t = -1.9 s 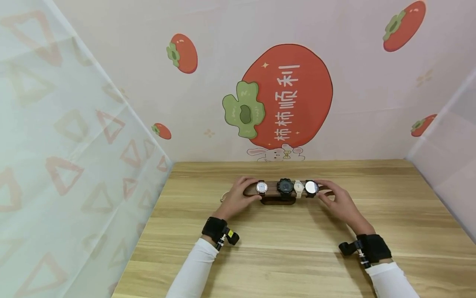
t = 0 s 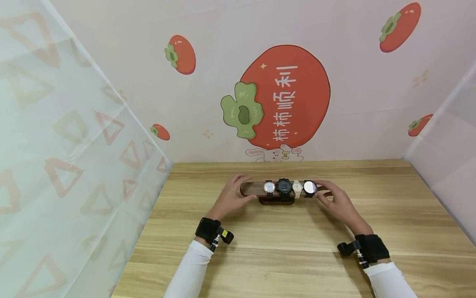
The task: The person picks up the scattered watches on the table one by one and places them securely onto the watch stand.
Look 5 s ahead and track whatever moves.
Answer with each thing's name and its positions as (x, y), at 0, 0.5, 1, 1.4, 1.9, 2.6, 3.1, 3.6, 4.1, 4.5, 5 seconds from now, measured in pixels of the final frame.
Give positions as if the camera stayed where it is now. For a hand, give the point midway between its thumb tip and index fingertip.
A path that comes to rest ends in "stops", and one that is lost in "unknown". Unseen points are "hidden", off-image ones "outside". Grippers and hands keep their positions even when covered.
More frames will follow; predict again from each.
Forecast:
cream-colored watch: (228, 198) (228, 198) (228, 198) (233, 196) (232, 196) (233, 196) (233, 195) (234, 192) (232, 190) (231, 189) (235, 188)
left hand: (251, 187) (234, 186) (235, 196) (236, 197) (234, 196) (234, 197) (235, 195) (233, 193) (231, 191) (231, 189) (235, 189)

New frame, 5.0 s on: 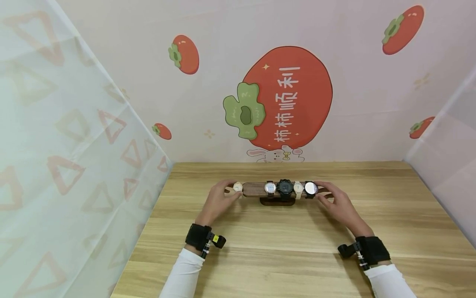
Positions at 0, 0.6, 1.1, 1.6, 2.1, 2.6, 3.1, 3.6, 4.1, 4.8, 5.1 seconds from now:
cream-colored watch: (238, 187) (242, 187) (244, 188) (247, 187) (249, 187) (250, 187) (250, 188) (251, 188) (253, 188) (255, 188) (256, 188)
left hand: (236, 189) (241, 188) (243, 189) (246, 189) (248, 188) (249, 188) (248, 189) (248, 189) (250, 190) (253, 189) (254, 190)

